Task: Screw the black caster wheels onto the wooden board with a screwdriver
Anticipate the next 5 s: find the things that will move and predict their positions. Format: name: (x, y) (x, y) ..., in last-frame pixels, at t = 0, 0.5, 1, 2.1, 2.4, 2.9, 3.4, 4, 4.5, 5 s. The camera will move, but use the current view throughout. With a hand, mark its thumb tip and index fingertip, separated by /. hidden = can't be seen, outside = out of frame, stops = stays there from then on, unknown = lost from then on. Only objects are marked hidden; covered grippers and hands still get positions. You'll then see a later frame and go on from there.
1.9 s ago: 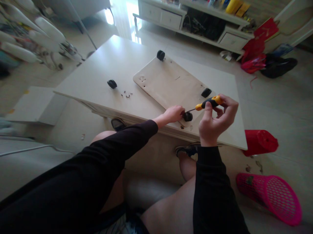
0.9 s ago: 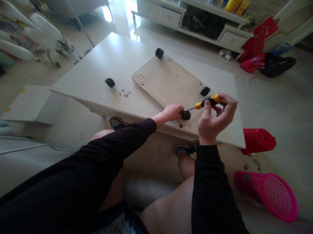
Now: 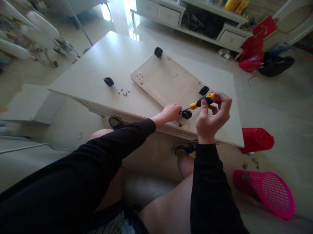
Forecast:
yellow and black screwdriver: (202, 101) (204, 102) (204, 101) (202, 101) (203, 100) (200, 100) (196, 99) (197, 99) (193, 100) (192, 100)
left hand: (180, 114)/(179, 114) (180, 116)/(179, 115) (153, 102)/(153, 101) (172, 118)/(174, 108) (182, 125)/(186, 110) (187, 132)/(183, 113) unknown
right hand: (203, 103)/(212, 93) (206, 103)/(216, 93) (204, 102)/(214, 93) (202, 100)/(211, 93) (203, 101)/(211, 93) (200, 99)/(208, 92) (197, 98)/(202, 91) (197, 99)/(206, 92) (192, 100)/(199, 93) (191, 100)/(199, 93)

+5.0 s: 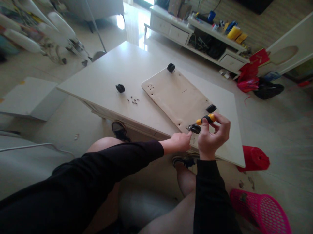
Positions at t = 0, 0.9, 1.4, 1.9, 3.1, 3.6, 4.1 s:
left hand: (189, 147)/(191, 133) (190, 122)/(195, 120) (185, 130)/(190, 129) (188, 123)/(192, 121) (196, 123)/(196, 125) (195, 123)/(197, 124) (184, 130)/(191, 129)
right hand: (204, 119)/(212, 114) (207, 120)/(215, 114) (207, 119)/(217, 115) (209, 121)/(216, 113) (205, 120)/(216, 114) (208, 122)/(218, 114) (212, 121)/(220, 114)

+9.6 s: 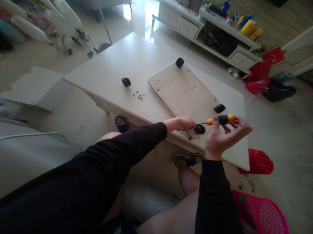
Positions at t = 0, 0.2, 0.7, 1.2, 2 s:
yellow and black screwdriver: (219, 120) (219, 119) (225, 120) (235, 121) hidden
left hand: (195, 129)/(197, 128) (195, 128)/(197, 128) (192, 126)/(194, 126) (193, 124)/(196, 125) (191, 123)/(193, 126)
right hand: (214, 120)/(232, 115) (218, 122)/(234, 116) (223, 125)/(242, 118) (233, 127)/(255, 121) (250, 130)/(270, 123)

